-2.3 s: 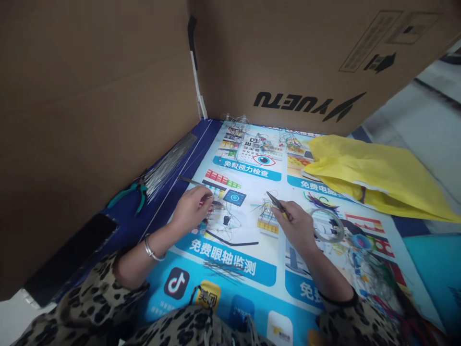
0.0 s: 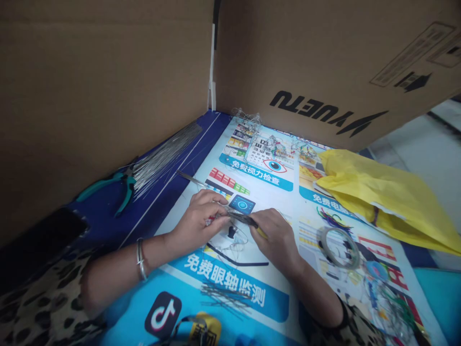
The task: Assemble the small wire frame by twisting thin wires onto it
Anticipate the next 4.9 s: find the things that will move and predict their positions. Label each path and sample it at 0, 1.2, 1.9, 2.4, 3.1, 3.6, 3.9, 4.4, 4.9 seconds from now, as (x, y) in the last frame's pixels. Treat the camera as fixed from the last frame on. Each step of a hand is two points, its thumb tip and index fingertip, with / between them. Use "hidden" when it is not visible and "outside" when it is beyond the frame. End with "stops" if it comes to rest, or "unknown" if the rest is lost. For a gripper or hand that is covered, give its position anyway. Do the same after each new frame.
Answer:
yellow-handled needle-nose pliers: (250, 222) (246, 222) (247, 222) (251, 223) (254, 222) (254, 222) (258, 219) (266, 214) (263, 214)
small looped wire frame: (232, 234) (231, 234) (230, 234) (231, 236) (225, 234) (229, 234) (233, 227) (241, 223) (243, 224)
left hand: (227, 217)/(228, 217) (222, 220)/(227, 220) (220, 221)/(227, 220) (223, 222)/(230, 215) (199, 236)/(199, 239) (207, 230)/(212, 229) (215, 217)/(223, 219) (225, 204)/(234, 208) (232, 211)/(235, 209)
right hand: (252, 225)/(246, 218) (255, 223)/(249, 221) (254, 223)/(248, 221) (257, 226)/(251, 220) (259, 225)/(253, 219) (259, 225)/(253, 219) (263, 222)/(257, 217) (269, 218)/(264, 211) (267, 218)/(261, 212)

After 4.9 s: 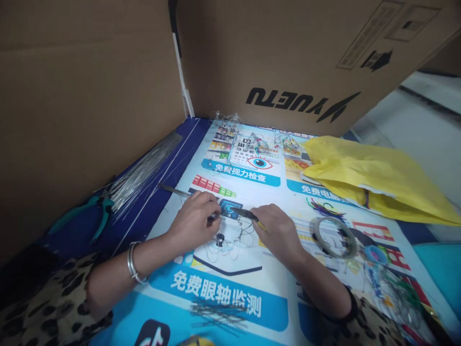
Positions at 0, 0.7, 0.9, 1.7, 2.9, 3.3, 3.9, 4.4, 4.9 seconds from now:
right hand: (255, 219)/(249, 214) (256, 219)/(249, 215) (256, 218)/(249, 214) (256, 220)/(250, 216) (257, 221)/(252, 219) (256, 222)/(251, 220) (256, 223)/(251, 220) (256, 224)/(252, 223) (255, 224)/(251, 224)

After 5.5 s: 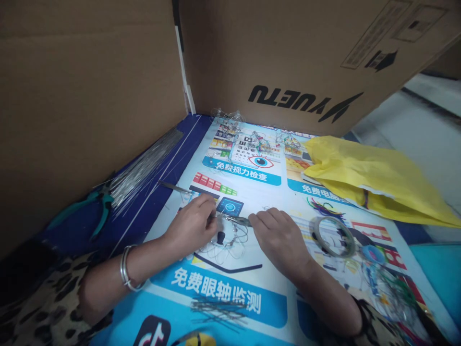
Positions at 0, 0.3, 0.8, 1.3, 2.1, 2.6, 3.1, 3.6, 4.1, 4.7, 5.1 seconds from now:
left hand: (212, 218)/(214, 219) (212, 220)/(213, 218) (213, 210)/(217, 207) (231, 214)/(234, 216) (225, 211)/(226, 216) (226, 211)/(225, 215) (224, 211)/(224, 216) (224, 213)/(224, 219) (223, 212)/(223, 217) (223, 210)/(223, 212) (224, 210)/(224, 211)
right hand: (256, 223)/(251, 223) (255, 223)/(249, 221) (257, 221)/(250, 220) (255, 222)/(250, 221) (264, 226)/(259, 222) (267, 229)/(263, 228) (268, 226)/(262, 226) (267, 230)/(261, 228) (267, 231)/(260, 226) (267, 227)/(262, 228) (254, 225)/(251, 224)

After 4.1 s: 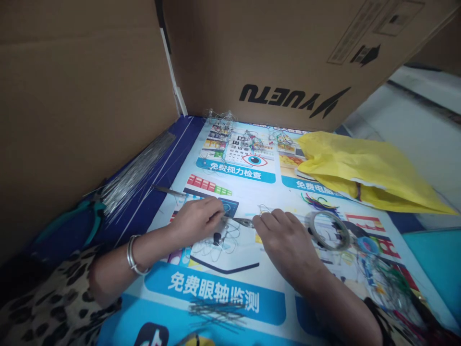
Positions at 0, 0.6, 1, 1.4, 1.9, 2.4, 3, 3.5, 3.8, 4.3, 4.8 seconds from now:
yellow-handled needle-nose pliers: (249, 224) (251, 222) (239, 222) (245, 222) (243, 221) (241, 221) stops
right hand: (263, 229)/(256, 225) (262, 225)/(258, 226) (250, 224)/(246, 224) (253, 223)/(249, 224) (252, 223)/(248, 223) (255, 224)/(250, 227) (250, 224)/(248, 226) stops

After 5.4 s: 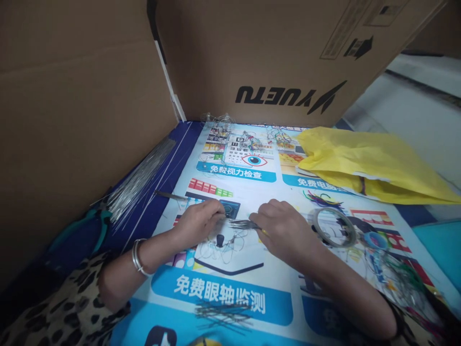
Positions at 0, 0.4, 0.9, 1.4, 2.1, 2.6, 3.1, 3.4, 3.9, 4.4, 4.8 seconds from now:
yellow-handled needle-nose pliers: (250, 225) (248, 215) (243, 220) (242, 224) stops
left hand: (221, 214)/(221, 219) (218, 216)/(222, 220) (220, 220)/(224, 225) (221, 222)/(223, 228) (217, 221)/(220, 227) stops
right hand: (258, 224)/(256, 226) (259, 216)/(254, 216) (254, 219)/(253, 224) (254, 223)/(252, 225) (253, 226)/(250, 226) (252, 225)/(249, 226) (253, 226)/(250, 228) (253, 225)/(250, 228) (252, 224)/(249, 225) (255, 225)/(252, 224) (252, 225)/(249, 223)

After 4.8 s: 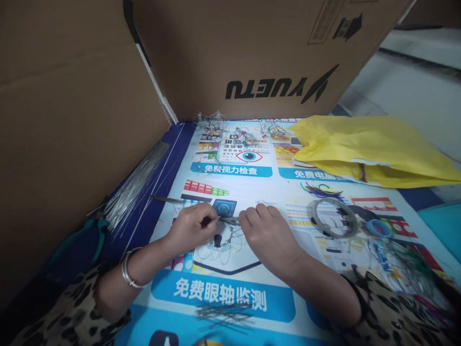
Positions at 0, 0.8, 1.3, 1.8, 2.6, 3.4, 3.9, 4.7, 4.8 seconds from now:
yellow-handled needle-nose pliers: (236, 221) (236, 221) (238, 217) (250, 229) (244, 228) (251, 222) (257, 235) (259, 227) (258, 226)
left hand: (211, 219)/(214, 224) (211, 220)/(214, 225) (210, 219)/(214, 223) (211, 219)/(215, 223) (215, 222)/(220, 224) stops
right hand: (249, 223)/(246, 221) (250, 223)/(247, 225) (250, 217)/(246, 215) (268, 232)/(260, 234) (259, 230)/(254, 233) (267, 223)/(262, 226) (268, 234)/(268, 238) (275, 227)/(268, 230) (272, 225)/(267, 228)

